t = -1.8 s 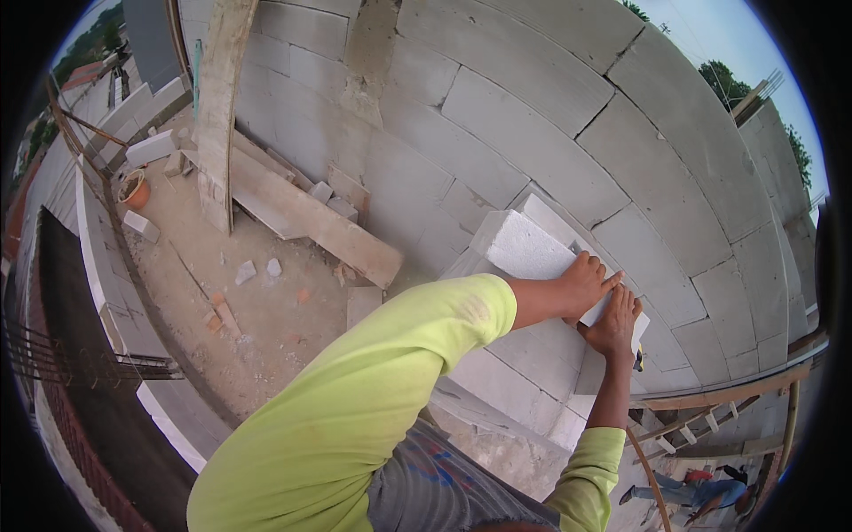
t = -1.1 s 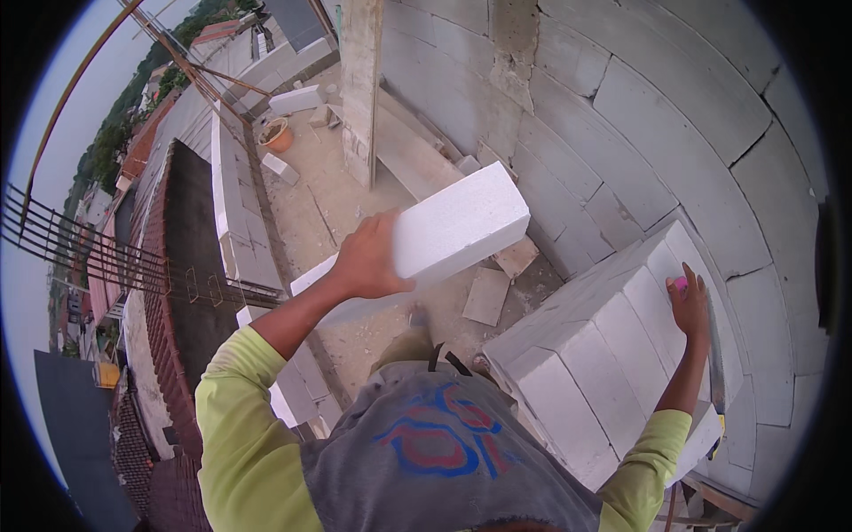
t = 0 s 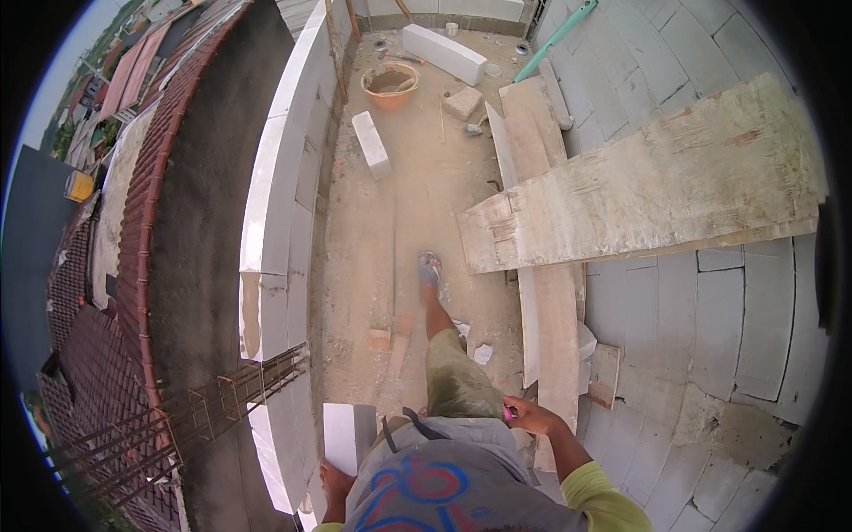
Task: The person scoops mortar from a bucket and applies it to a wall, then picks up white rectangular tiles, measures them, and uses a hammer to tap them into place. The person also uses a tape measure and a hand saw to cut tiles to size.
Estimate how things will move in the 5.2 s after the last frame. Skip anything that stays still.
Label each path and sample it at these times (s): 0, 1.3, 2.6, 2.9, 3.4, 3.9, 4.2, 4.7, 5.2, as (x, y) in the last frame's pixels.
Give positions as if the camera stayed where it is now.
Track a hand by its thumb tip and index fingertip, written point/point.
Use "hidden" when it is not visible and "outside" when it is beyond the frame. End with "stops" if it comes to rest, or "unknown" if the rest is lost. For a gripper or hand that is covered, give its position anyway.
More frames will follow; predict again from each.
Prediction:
white rectangular block: (349, 446) (391, 32) (457, 39) stops
orange mortar bucket: (390, 86) (390, 86) (390, 86) (390, 86) (390, 86) (388, 84) (406, 42) outside (483, 4)
wooden-handled trowel: hidden hidden (397, 86) (397, 86) (397, 86) (392, 78) (422, 43) (468, 7) (497, 1)
left hand: (361, 471)/(320, 457) (390, 39)/(383, 22) (465, 40)/(466, 35) (468, 32)/(459, 29) (430, 113)/(437, 123) (385, 90)/(394, 93) (398, 40)/(407, 46) outside outside/(466, 2)
right hand: (505, 423)/(494, 401) (548, 46)/(549, 44) (506, 14)/(505, 15) (493, 22)/(490, 23) (438, 71)/(438, 72) (403, 78)/(401, 79) (432, 42)/(422, 45) (480, 10)/(473, 10) (512, 1)/(508, 6)

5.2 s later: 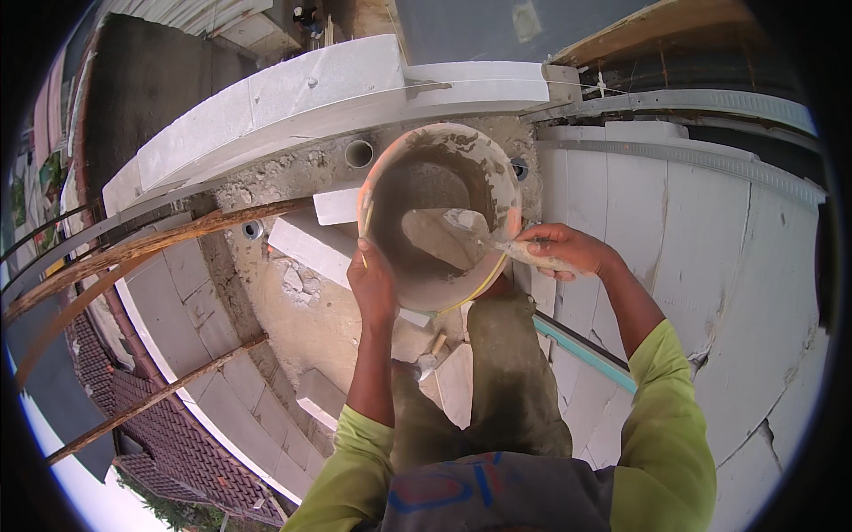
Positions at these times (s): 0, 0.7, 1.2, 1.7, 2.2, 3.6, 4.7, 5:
orange mortar bucket: (439, 215) (414, 235) (399, 251) (433, 215) (482, 188) (449, 195) (441, 198) (409, 210)
wooden-handled trowel: (482, 238) (536, 106) (496, 117) (507, 218) (470, 239) (546, 127) (443, 268) (461, 202)
left hand: (360, 239)/(389, 243) (352, 264)/(370, 260) (334, 284)/(349, 283) (371, 232)/(392, 248) (445, 190)/(438, 217) (382, 200)/(399, 209) (358, 211)/(386, 239) (318, 241)/(355, 250)
right hand: (529, 248)/(515, 246) (550, 133)/(546, 106) (513, 147)/(516, 125) (532, 250)/(534, 226) (497, 253)/(488, 248) (540, 144)/(532, 142) (473, 285)/(460, 285) (485, 242)/(467, 231)

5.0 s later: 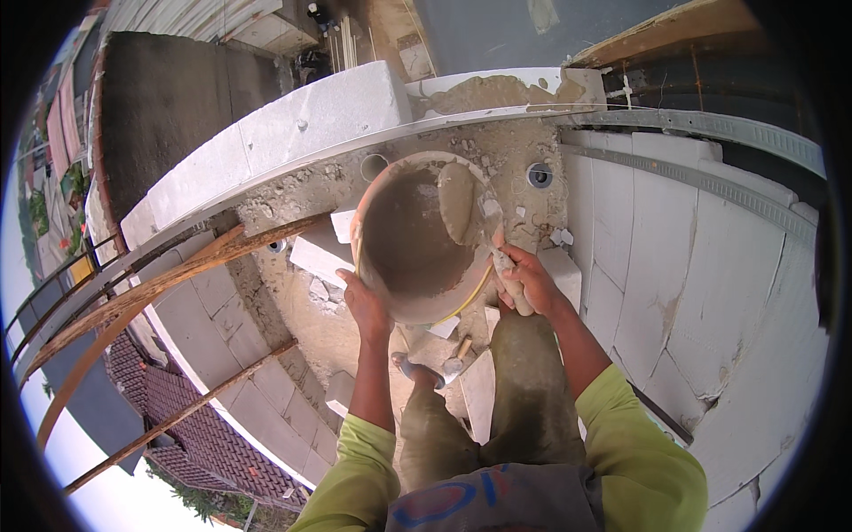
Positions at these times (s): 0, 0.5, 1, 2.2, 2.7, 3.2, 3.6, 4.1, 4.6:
white rectangular block: (343, 225) (343, 225) (343, 225) (357, 363) (174, 395) outside outside (561, 3) (554, 27)
orange mortar bucket: (426, 237) (345, 340) (337, 346) (339, 339) stops
wooden-handled trowel: (481, 223) (426, 127) (375, 330) (348, 332) stops
left hand: (335, 272)/(373, 276) (294, 396)/(309, 370) (324, 392)/(322, 378) (387, 384)/(385, 381) (375, 392)/(381, 388) (406, 476)/(413, 474) (419, 472)/(425, 470) (400, 472)/(405, 469) (420, 474)/(420, 471)
right hand: (503, 272)/(485, 259) (397, 150)/(411, 137) (385, 365)/(391, 350) (473, 339)/(436, 281) (609, 236)/outside (608, 70)/outside (610, 91)/outside (632, 108)/(576, 0) (636, 101)/(582, 11)

